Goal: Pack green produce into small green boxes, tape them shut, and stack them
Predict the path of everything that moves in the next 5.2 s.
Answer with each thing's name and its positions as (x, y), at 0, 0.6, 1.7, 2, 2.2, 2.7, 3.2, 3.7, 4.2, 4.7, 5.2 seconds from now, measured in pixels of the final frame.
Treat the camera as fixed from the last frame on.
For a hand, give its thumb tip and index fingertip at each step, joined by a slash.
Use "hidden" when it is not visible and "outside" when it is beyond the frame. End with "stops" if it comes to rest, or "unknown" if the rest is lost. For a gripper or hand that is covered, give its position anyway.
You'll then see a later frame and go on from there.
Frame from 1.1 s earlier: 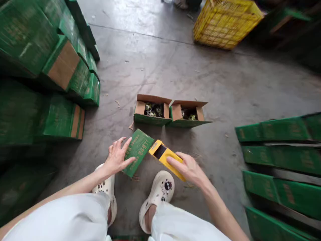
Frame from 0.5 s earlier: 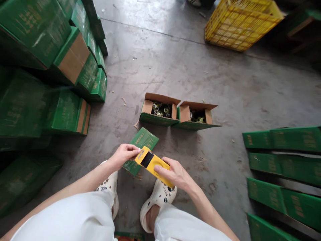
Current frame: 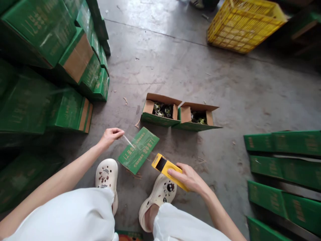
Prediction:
small green cardboard box: (138, 151) (139, 151) (130, 134) (130, 136) (127, 134) (128, 134) (134, 139) (134, 142) (134, 140) (132, 136) (74, 145)
yellow tape dispenser: (169, 170) (160, 165) (133, 142) (151, 163) (152, 165) (147, 156) (143, 149) (162, 181) (151, 163) (151, 162) hidden
left hand: (126, 132)/(124, 133) (135, 141)/(132, 133) (129, 154)/(118, 128) (126, 153)/(121, 128) (125, 150)/(121, 128) (128, 152)/(124, 129) (130, 158)/(126, 133) (128, 158)/(133, 135) (128, 157)/(133, 135) (133, 154)/(137, 132) (80, 153)/(74, 131)
right hand: (169, 170)/(173, 174) (159, 164)/(164, 168) (131, 138)/(137, 147) (148, 157)/(154, 165) (151, 162)/(157, 171) (146, 152)/(153, 159) (139, 146)/(145, 155) (162, 179)/(165, 184) (144, 153)/(147, 161) (147, 154)/(152, 165) unknown

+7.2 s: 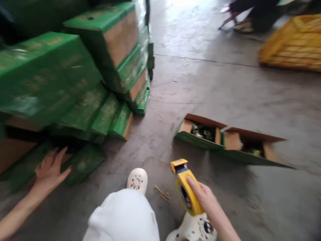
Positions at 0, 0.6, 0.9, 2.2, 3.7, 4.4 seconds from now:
yellow tape dispenser: (187, 187) (214, 197) (227, 202) (225, 204) stops
small green cardboard box: (201, 134) (202, 139) (180, 171) (174, 175) stops
left hand: (74, 162)/(72, 145) (184, 143)/(186, 146) (159, 171)/(161, 174) (163, 162)/(164, 144) (164, 162)/(164, 148) (165, 163)/(165, 148)
right hand: (185, 175)/(186, 187) (217, 188)/(214, 200) (224, 202)/(230, 210) (186, 177)/(182, 178) (163, 167)/(160, 159) (170, 168)/(164, 163)

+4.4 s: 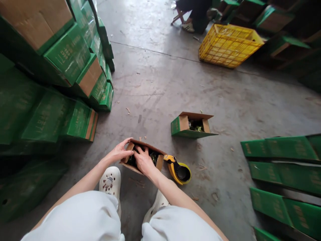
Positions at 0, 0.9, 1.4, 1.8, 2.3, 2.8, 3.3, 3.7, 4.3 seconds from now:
small green cardboard box: (143, 158) (140, 167) (142, 170) (140, 171) (141, 171) (142, 163) (141, 165) (141, 164) (141, 162)
right hand: (138, 155)/(133, 152) (140, 161)/(136, 153) (143, 162)/(142, 159) (143, 165)/(139, 156) (158, 175)/(163, 164) (154, 161)/(156, 152) (159, 164)/(158, 151) (142, 178)/(146, 156) (140, 164)/(138, 151)

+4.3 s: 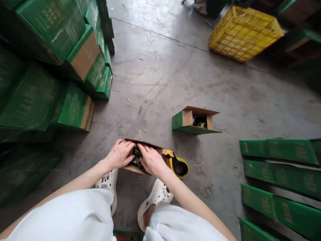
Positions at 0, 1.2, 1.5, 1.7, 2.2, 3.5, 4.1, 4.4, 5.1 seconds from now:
left hand: (133, 153)/(134, 150) (140, 154)/(138, 154) (135, 151)/(134, 153) (131, 148)/(132, 149) (130, 157)/(140, 151) (125, 146)/(126, 130) (125, 155)/(124, 137) (127, 151)/(132, 145) (128, 157)/(125, 161)
right hand: (140, 159)/(138, 146) (140, 158)/(143, 148) (141, 157)/(144, 150) (140, 157)/(144, 150) (140, 156)/(141, 154) (153, 162)/(159, 163) (137, 163)/(137, 159) (137, 166)/(139, 159) (155, 166)/(154, 170)

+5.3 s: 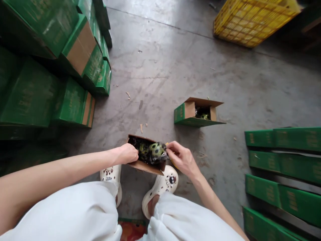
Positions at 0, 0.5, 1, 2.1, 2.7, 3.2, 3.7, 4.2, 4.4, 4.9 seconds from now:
plastic-wrapped green produce: (157, 152) (161, 167) (152, 170) (147, 154) (153, 157) hidden hidden hidden hidden hidden
left hand: (132, 156)/(131, 160) (132, 156)/(131, 159) (127, 155)/(126, 160) (137, 158)/(134, 158) (127, 144)/(128, 127) (138, 145)/(137, 137) (141, 146)/(137, 137) (137, 145)/(137, 137) (137, 144)/(137, 137) (140, 166)/(147, 142)
right hand: (167, 150)/(166, 152) (166, 159)/(163, 161) (142, 158)/(140, 156) (150, 158)/(142, 147) (164, 156)/(159, 148) (155, 154)/(159, 145) (159, 157)/(160, 145) (147, 170)/(146, 155) (149, 155)/(147, 144) (144, 160)/(148, 141)

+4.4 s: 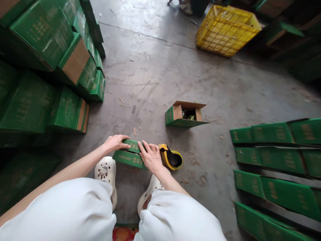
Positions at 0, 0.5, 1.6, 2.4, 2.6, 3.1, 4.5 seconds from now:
yellow tape dispenser: (172, 157) (172, 157) (172, 157) (153, 153) (146, 152) (137, 152) (135, 155)
small green cardboard box: (134, 155) (138, 154) (137, 153) (139, 153) (136, 154) (136, 153) (128, 149)
left hand: (130, 146)/(130, 139) (134, 166)/(140, 143) (135, 164)/(139, 146) (136, 163)/(139, 146) (136, 164)/(140, 147) (127, 161)/(132, 149) (104, 139)/(104, 141)
right hand: (142, 155)/(140, 145) (138, 160)/(141, 142) (135, 165)/(139, 144) unknown

